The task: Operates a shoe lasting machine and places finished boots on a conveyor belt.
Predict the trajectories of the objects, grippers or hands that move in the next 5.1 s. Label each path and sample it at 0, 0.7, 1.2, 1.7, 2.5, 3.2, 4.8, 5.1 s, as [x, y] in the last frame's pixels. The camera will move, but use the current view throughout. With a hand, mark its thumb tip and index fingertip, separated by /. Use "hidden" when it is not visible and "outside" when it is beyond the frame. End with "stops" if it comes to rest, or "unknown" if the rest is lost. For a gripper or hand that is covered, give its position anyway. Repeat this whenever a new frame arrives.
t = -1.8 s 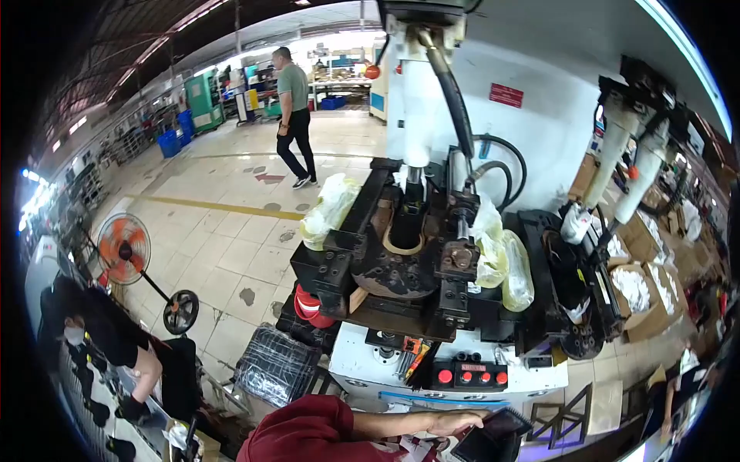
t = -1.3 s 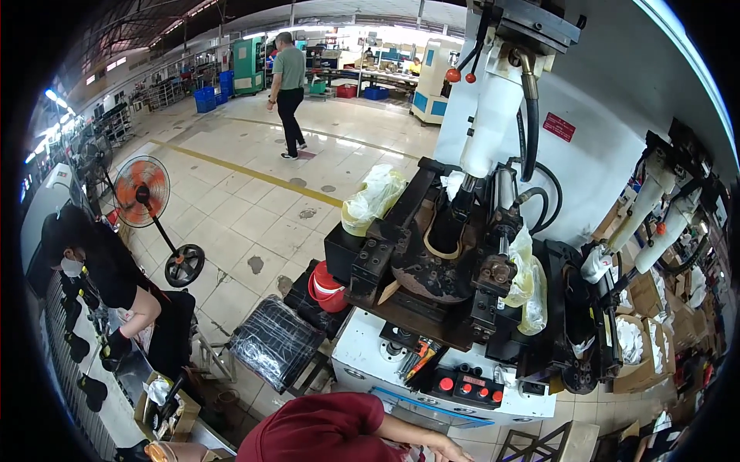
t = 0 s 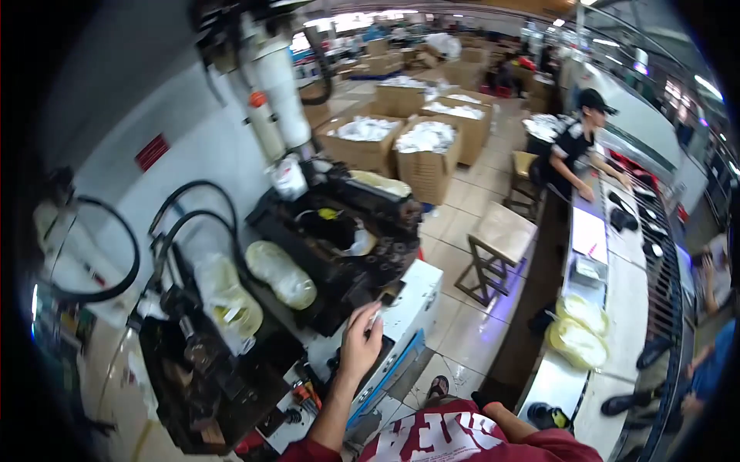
black ankle boot: [330, 228] [330, 228] [330, 228] [320, 220] [490, 328] outside hidden hidden
black ankle boot: hidden hidden hidden hidden outside outside hidden [613, 447]
left hand: [380, 320]/[378, 306] [356, 249]/[346, 240] [361, 257]/[353, 249] [357, 250]/[343, 258] [452, 296]/[498, 302] [521, 428]/[514, 427] [527, 411]/[538, 393] outside/[632, 461]
right hand: [470, 404]/[473, 399] [384, 293]/[383, 293] [378, 263]/[374, 242] [313, 219]/[319, 214] [477, 394]/[503, 347] outside unknown

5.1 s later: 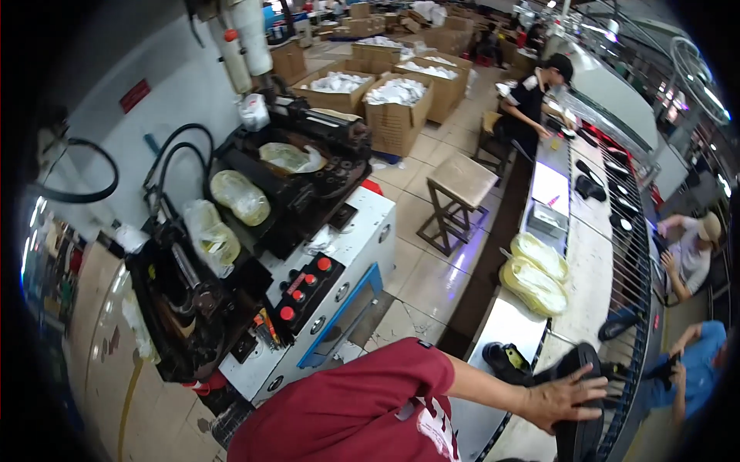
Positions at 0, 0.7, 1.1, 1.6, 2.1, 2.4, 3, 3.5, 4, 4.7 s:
black ankle boot: hidden hidden [171, 277] [171, 277] [171, 277] [171, 277] [171, 277] [171, 277] [167, 278] [164, 311]
black ankle boot: [578, 404] [435, 246] [329, 141] [285, 145] [298, 139] [291, 145] [292, 135] [285, 127] stops
left hand: [559, 434]/[600, 410] [412, 209]/[437, 222] [329, 281]/[335, 273] [327, 305]/[326, 300] [364, 284]/[356, 271] [361, 289]/[349, 263] [340, 341]/[333, 334] [224, 310]/[221, 294] [216, 317]/[200, 294] [136, 337]/[143, 323]
right hand: [564, 455]/[583, 447] [440, 274]/[463, 243] [349, 123]/[346, 129] [298, 157]/[299, 151] [307, 150]/[307, 141] [301, 155]/[305, 143] [297, 142]/[311, 135] [271, 126]/[276, 116] [167, 290]/[173, 260] [175, 296]/[174, 284]

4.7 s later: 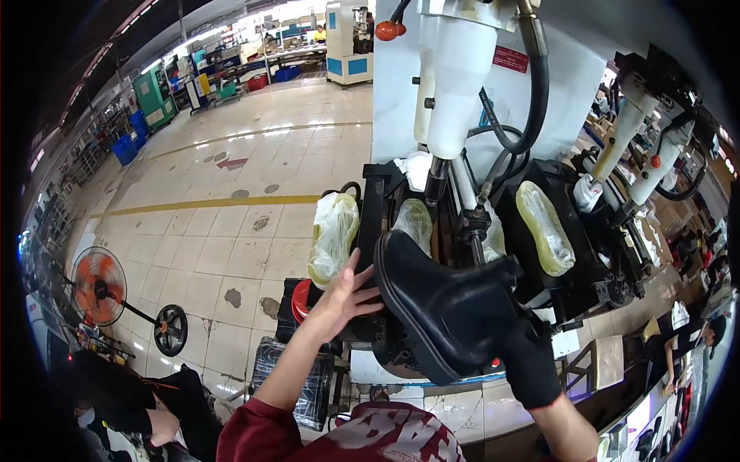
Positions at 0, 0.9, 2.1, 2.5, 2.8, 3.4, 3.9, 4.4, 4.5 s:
black ankle boot: [445, 306] outside hidden hidden hidden hidden hidden hidden hidden
black ankle boot: outside outside outside outside outside [541, 405] [395, 267] [404, 231] [403, 232]
left hand: [366, 279]/[366, 257] outside outside outside outside/[536, 456] [523, 401]/[525, 401] [401, 272]/[389, 259] [424, 226]/[401, 219] [427, 230]/[401, 222]
right hand: [497, 325]/[493, 305] outside unknown

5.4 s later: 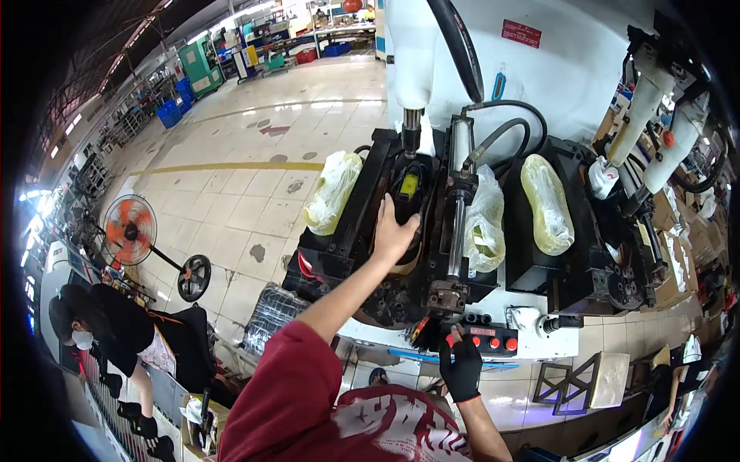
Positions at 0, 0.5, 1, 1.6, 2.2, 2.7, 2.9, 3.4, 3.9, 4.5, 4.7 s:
black ankle boot: [406, 199] [422, 171] stops
left hand: [417, 216]/[385, 193] [378, 381]/[381, 379] [401, 391]/[401, 394] [431, 369]/[429, 367] [467, 420]/[465, 415] [467, 430]/[465, 425] [466, 429]/[464, 425] [467, 408]/[466, 405] [502, 413]/[502, 409] [599, 299]/[597, 282] [592, 303]/[599, 272]
right hand: [449, 344]/[453, 330] [449, 377]/[451, 377] outside outside outside outside unknown

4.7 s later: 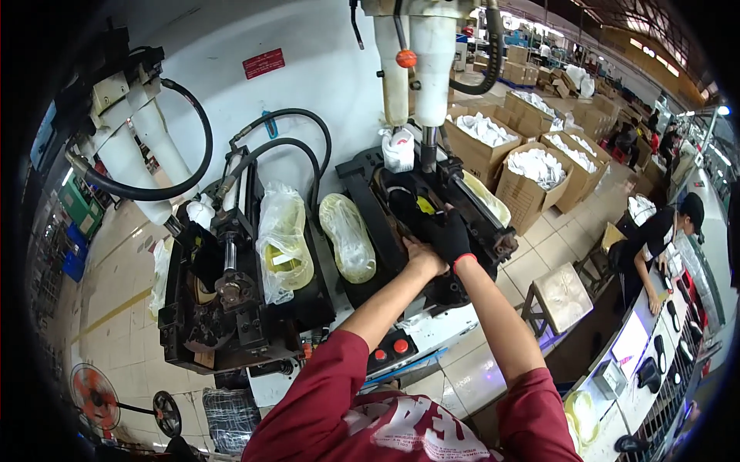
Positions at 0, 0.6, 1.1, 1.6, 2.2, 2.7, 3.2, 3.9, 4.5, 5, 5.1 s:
black ankle boot: [414, 208] [413, 206] [540, 369] outside outside outside hidden hidden hidden hidden hidden
black ankle boot: hidden hidden outside outside outside outside [542, 383] [414, 208] [415, 206] [426, 212] [411, 203]
left hand: [450, 262]/[442, 228] [451, 259]/[446, 250] [544, 335]/[540, 293] outside outside [507, 415]/[495, 424] [522, 396]/[524, 358] [386, 383]/[393, 372] [362, 401]/[365, 389] [408, 383]/[406, 369] [414, 380]/[409, 362]
right hand: [426, 222]/[444, 204] [417, 212]/[429, 193] [516, 418]/[536, 418] outside outside outside [520, 424]/[542, 399] [421, 205]/[423, 194] [420, 216]/[424, 205] [427, 217]/[432, 206] [417, 217]/[423, 205]

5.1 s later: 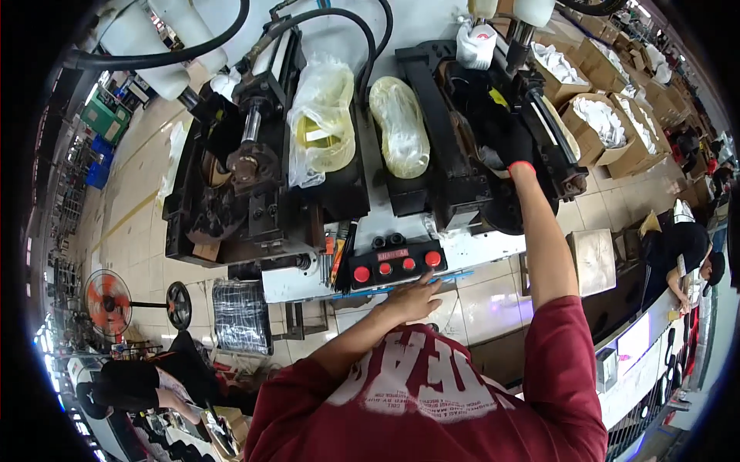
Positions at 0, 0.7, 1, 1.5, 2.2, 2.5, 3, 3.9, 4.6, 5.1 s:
black ankle boot: [221, 129] [221, 129] [221, 129] [221, 129] [221, 129] [221, 129] [221, 129] [251, 161] [184, 273] outside
black ankle boot: [486, 110] [486, 108] [525, 110] [503, 97] [503, 97] [503, 97] [503, 97] hidden hidden hidden
left hand: [439, 304]/[438, 282] [426, 328]/[426, 308] [464, 344]/[473, 323] [379, 319]/[384, 322] [333, 297]/[340, 298] [334, 300]/[341, 300] [246, 292]/[261, 281] [271, 206]/[270, 201] [176, 230]/[188, 194] outside
right hand: [488, 127]/[495, 116] [483, 116]/[491, 107] [525, 104]/[523, 109] [485, 355]/[477, 355] [421, 351]/[423, 354] [411, 347]/[412, 348] [314, 299]/[305, 280] [250, 169]/[275, 131] [276, 321]/[281, 274] [466, 452]/[475, 431]

